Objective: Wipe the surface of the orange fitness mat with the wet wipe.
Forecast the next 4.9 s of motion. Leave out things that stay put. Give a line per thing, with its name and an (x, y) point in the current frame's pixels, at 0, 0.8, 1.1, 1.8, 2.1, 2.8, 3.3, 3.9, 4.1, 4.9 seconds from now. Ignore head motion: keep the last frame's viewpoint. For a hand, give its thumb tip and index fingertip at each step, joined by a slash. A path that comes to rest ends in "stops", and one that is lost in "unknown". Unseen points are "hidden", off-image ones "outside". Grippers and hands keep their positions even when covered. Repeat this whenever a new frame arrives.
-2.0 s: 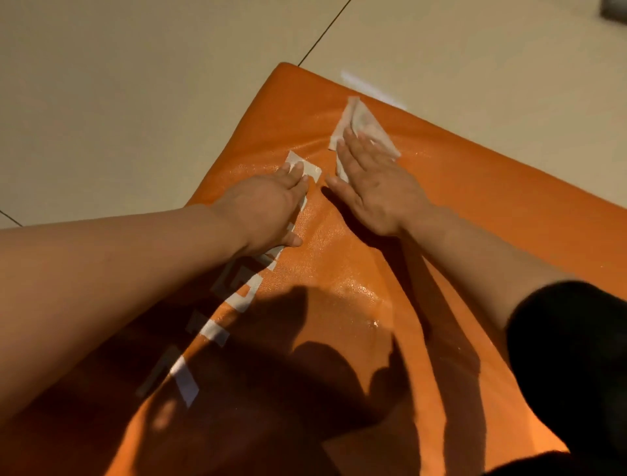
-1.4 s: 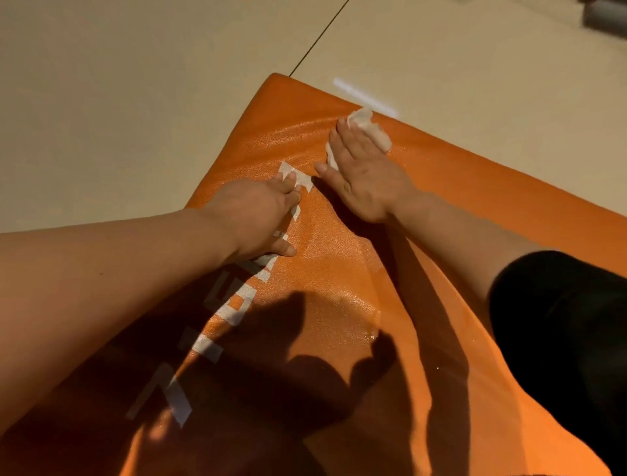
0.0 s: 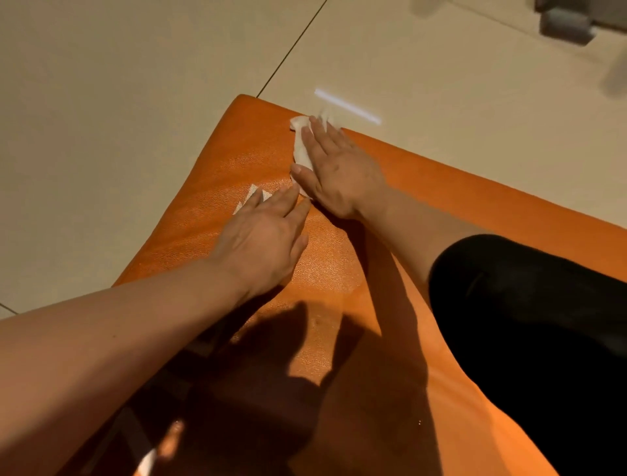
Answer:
white wet wipe: (310, 135) (369, 172) (332, 169) (357, 228) (306, 220) (287, 290) (315, 349) (313, 420) (279, 398) outside
left hand: (309, 229)/(310, 184) (319, 254)/(313, 203) (310, 256)/(309, 215) (283, 287)/(292, 239) (275, 301)/(277, 256) (239, 393)/(240, 339) (213, 475)/(225, 389) outside outside unknown
right hand: (295, 164)/(306, 123) (353, 192)/(378, 154) (303, 213)/(315, 168) (328, 272)/(336, 225) (264, 261)/(282, 218) (259, 349)/(268, 284) (288, 412)/(293, 334) outside/(285, 386) (239, 463)/(253, 367) outside

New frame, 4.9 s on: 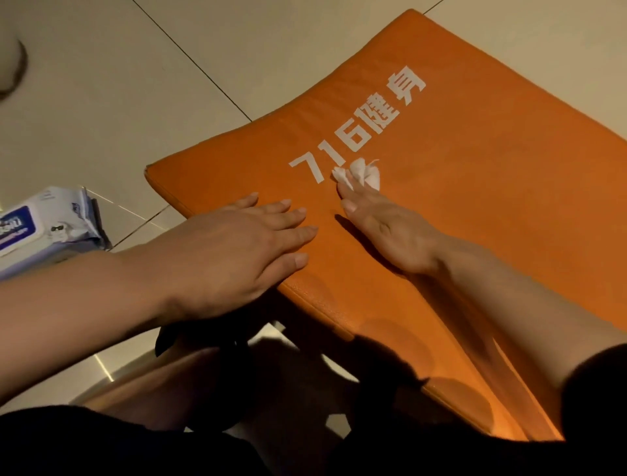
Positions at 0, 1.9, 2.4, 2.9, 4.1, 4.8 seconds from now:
white wet wipe: (359, 176) (263, 271) (352, 270) (427, 269) (468, 197) (479, 140)
left hand: (307, 254)/(331, 219) (232, 265)/(251, 248) (326, 319)/(346, 293) (383, 308)/(385, 285) (419, 210)/(432, 193) (427, 175)/(448, 153)
right hand: (345, 200)/(338, 170) (273, 343)/(251, 286) unknown

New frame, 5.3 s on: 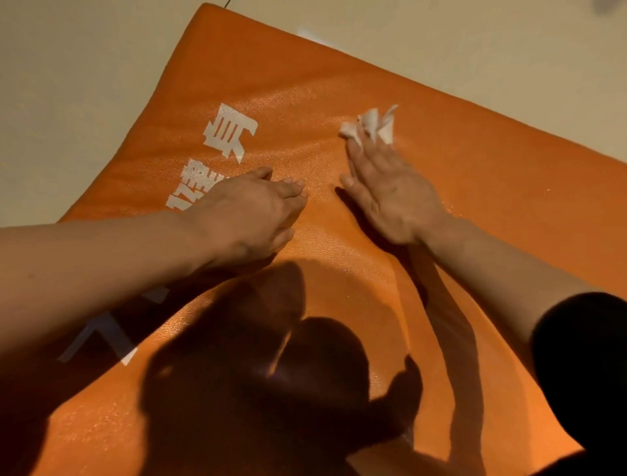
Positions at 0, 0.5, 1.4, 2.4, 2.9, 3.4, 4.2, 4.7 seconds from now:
white wet wipe: (371, 127) (406, 102) (462, 104) (389, 129) (377, 166) (369, 195) (419, 257) (352, 282)
left hand: (301, 225)/(319, 182) (325, 183)/(335, 127) (373, 224)/(385, 168) (376, 223)/(381, 175) (355, 249)/(362, 203) (339, 268)/(350, 229) (329, 343)/(339, 294) (339, 395)/(334, 349)
right hand: (345, 175)/(353, 135) (367, 144)/(387, 106) (441, 131)/(459, 100) (374, 163)/(387, 131) (358, 205)/(371, 166) (347, 236)/(363, 196) (382, 288)/(403, 251) (332, 327)/(345, 275)

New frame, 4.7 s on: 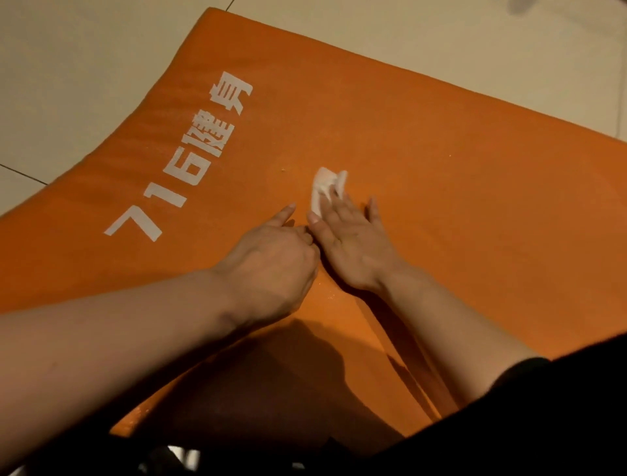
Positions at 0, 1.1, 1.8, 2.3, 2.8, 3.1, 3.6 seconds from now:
white wet wipe: (328, 187) (335, 255) (381, 284) (384, 313) (384, 359) (289, 305) (250, 318)
left hand: (321, 262)/(318, 245) (272, 361)/(295, 313) unknown
right hand: (314, 216)/(324, 191) (339, 310)/(333, 246) (352, 339)/(370, 267) (343, 408)/(368, 310) (399, 424)/(378, 366) (302, 359)/(291, 297) (259, 363)/(247, 308)

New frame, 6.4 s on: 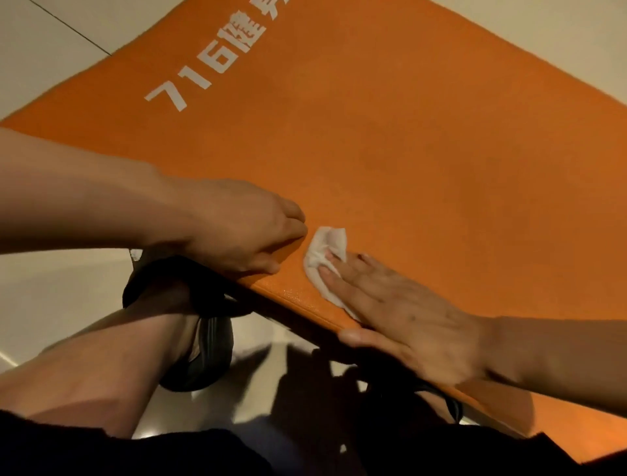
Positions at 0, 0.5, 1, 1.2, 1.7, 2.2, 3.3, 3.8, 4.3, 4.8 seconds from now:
white wet wipe: hidden hidden (369, 234) (426, 180) (421, 169) (434, 133) (434, 87) (469, 74) (466, 79) (493, 64)
left hand: (290, 269)/(308, 234) (317, 287)/(336, 252) (346, 256)/(349, 230) (338, 231)/(355, 184) (347, 224)/(357, 168) (341, 220)/(352, 153) (379, 148)/(400, 107) (409, 123)/(424, 78) (409, 125)/(434, 76) (413, 124)/(438, 75)

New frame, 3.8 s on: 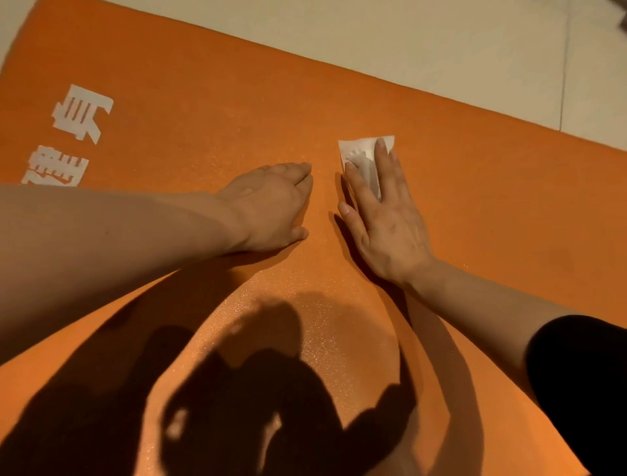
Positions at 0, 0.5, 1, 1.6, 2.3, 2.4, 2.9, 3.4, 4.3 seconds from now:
white wet wipe: (364, 161) (363, 165) (389, 136) (333, 70) (474, 108) (404, 90) (417, 118) (396, 134) (323, 188)
left hand: (313, 229)/(317, 164) (316, 224)/(327, 156) (319, 224)/(332, 155) (328, 200)/(329, 145) (345, 210)/(356, 144) (344, 211)/(356, 145) (345, 202)/(346, 143) (315, 238)/(302, 177) (314, 283)/(291, 220)
right hand: (342, 201)/(353, 161) (327, 217)/(345, 174) (361, 186)/(373, 148) (309, 100)/(320, 77) (428, 112)/(453, 104) (369, 109)/(392, 91) (378, 145)/(399, 124) (354, 158)/(375, 132) (294, 236)/(303, 196)

